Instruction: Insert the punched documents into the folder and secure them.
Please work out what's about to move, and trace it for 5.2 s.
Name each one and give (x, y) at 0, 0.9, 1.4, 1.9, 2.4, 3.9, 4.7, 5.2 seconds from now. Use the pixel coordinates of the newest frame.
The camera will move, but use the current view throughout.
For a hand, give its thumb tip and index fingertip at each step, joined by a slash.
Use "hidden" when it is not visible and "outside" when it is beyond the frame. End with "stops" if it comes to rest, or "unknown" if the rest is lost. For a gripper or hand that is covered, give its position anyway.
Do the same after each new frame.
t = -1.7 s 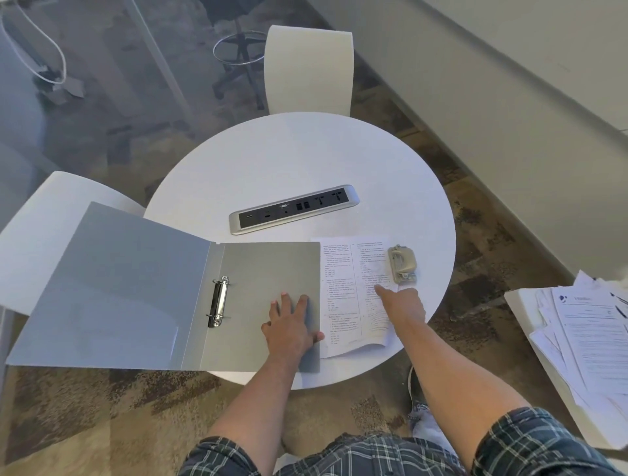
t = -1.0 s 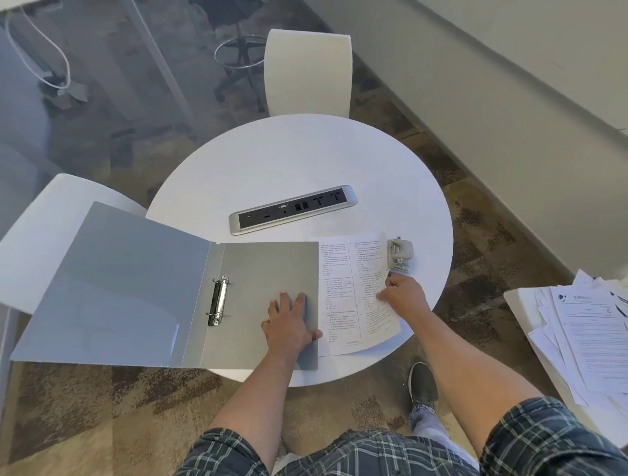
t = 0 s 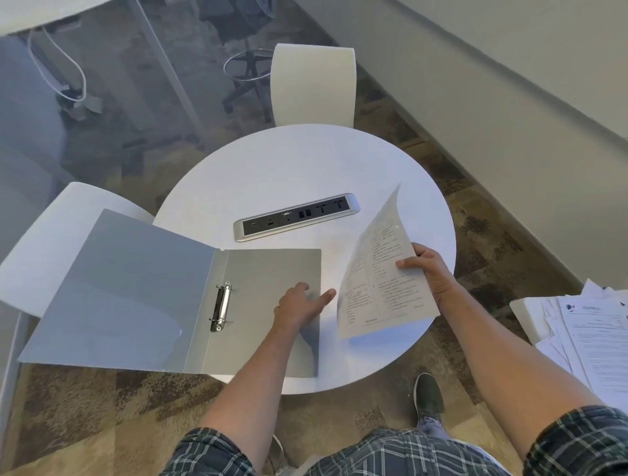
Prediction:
gray ring binder folder: (205, 306) (178, 300) stops
punched printed documents: (383, 275) (238, 294) (259, 290) (267, 299) (260, 307) (267, 298) stops
left hand: (334, 290)/(308, 287) (239, 266)/(230, 269) (299, 296)/(287, 281) (229, 291)/(226, 290) (218, 293)/(218, 299) (224, 290)/(224, 287) (217, 315)/(214, 318) (220, 316)/(214, 320)
right hand: (395, 267)/(392, 258) (291, 283)/(295, 264) (279, 281)/(274, 270) (278, 295)/(275, 281) (273, 289)/(273, 282) (284, 295)/(297, 280) (288, 303)/(307, 275) (234, 348)/(223, 313)

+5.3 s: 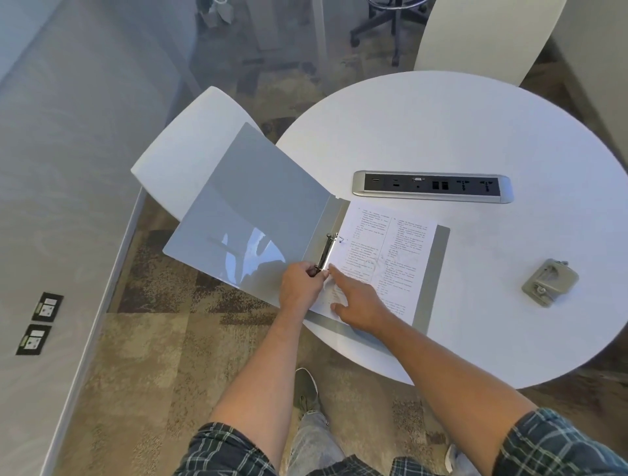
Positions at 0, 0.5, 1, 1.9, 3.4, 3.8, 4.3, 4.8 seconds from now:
gray ring binder folder: (309, 249) (308, 248) (308, 249) (333, 270) (385, 307) stops
punched printed documents: (378, 267) (378, 263) (377, 263) (402, 280) (426, 304) (426, 308) (426, 309) (432, 304)
left hand: (328, 269)/(320, 272) (331, 281)/(319, 269) (331, 283)/(320, 271) (350, 295)/(341, 296) (435, 289)/(431, 293) (430, 294)/(433, 295) (433, 293)/(433, 300) (401, 283)/(403, 290)
right hand: (331, 306)/(332, 264) (328, 319)/(332, 265) (326, 321)/(331, 266) (362, 327)/(348, 313) (443, 288)/(435, 284) (433, 299)/(434, 287) (427, 309)/(431, 288) (455, 302)/(451, 305)

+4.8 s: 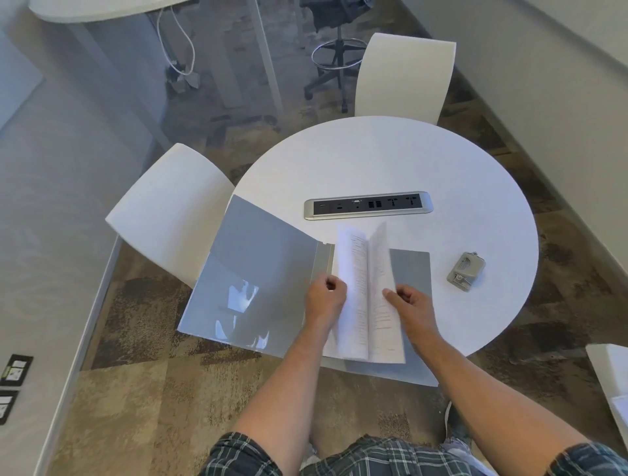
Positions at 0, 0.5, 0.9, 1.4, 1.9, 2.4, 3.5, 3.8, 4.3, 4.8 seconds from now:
punched printed documents: (367, 297) (332, 296) (329, 293) (327, 289) (324, 292) (324, 291) (324, 290) (300, 287) (288, 286) (290, 288)
left hand: (340, 283)/(342, 289) (249, 270)/(256, 264) (306, 276)/(295, 270) (367, 267)/(366, 273) (346, 268)/(350, 272) (336, 270)/(338, 275) (290, 261)/(282, 261) (305, 255)/(305, 265) (267, 266)/(260, 264) (272, 284)/(246, 278)
right hand: (385, 293)/(383, 296) (403, 291)/(410, 309) (385, 283)/(393, 298) (367, 280)/(363, 274) (357, 285)/(357, 274) (349, 277)/(364, 261) (356, 258)/(338, 267) (340, 258)/(323, 259) (316, 306)/(314, 293) (307, 332)/(306, 303)

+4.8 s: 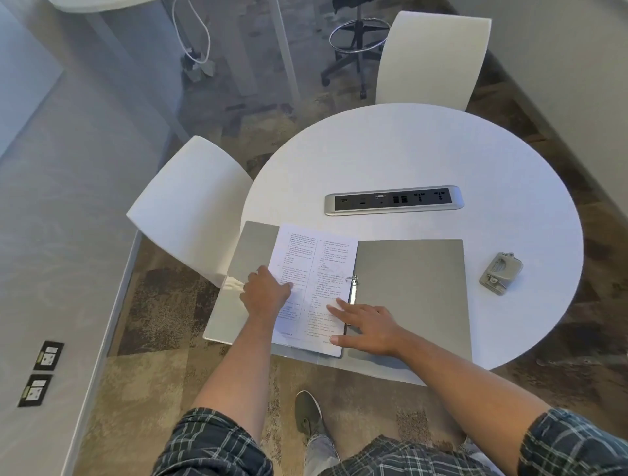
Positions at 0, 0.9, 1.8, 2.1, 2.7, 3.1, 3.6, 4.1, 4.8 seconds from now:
punched printed documents: (312, 290) (318, 289) (400, 308) (399, 305) stops
left hand: (293, 284)/(267, 277) (304, 284)/(303, 282) (344, 306)/(340, 304) (347, 304)/(344, 306) (348, 310)/(345, 308) (350, 306)/(345, 299) (360, 301)/(359, 303) (358, 308)/(353, 310) (358, 310)/(348, 316)
right hand: (331, 337)/(329, 304) (343, 318)/(344, 289) (435, 293)/(441, 293) (385, 311)/(378, 286) (379, 327)/(367, 302) (379, 327)/(367, 301) (379, 330)/(369, 299) (354, 322)/(360, 295) (352, 327)/(360, 297)

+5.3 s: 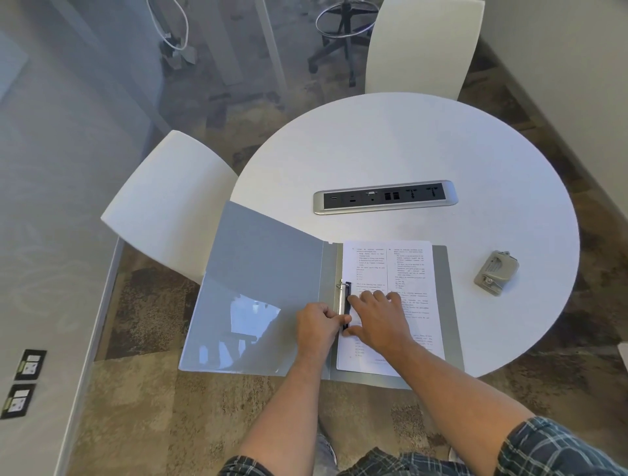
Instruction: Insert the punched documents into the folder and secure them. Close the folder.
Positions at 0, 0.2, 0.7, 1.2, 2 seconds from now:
gray ring binder folder: (325, 297) (325, 297) (325, 297) (323, 304) (399, 308)
left hand: (351, 317)/(335, 327) (351, 319)/(335, 326) (350, 320)/(339, 322) (242, 269)/(214, 280) (375, 339)/(366, 289)
right hand: (342, 328)/(355, 298) (344, 326)/(352, 292) (348, 321)/(352, 288) (357, 319)/(353, 286) (438, 314)/(450, 285)

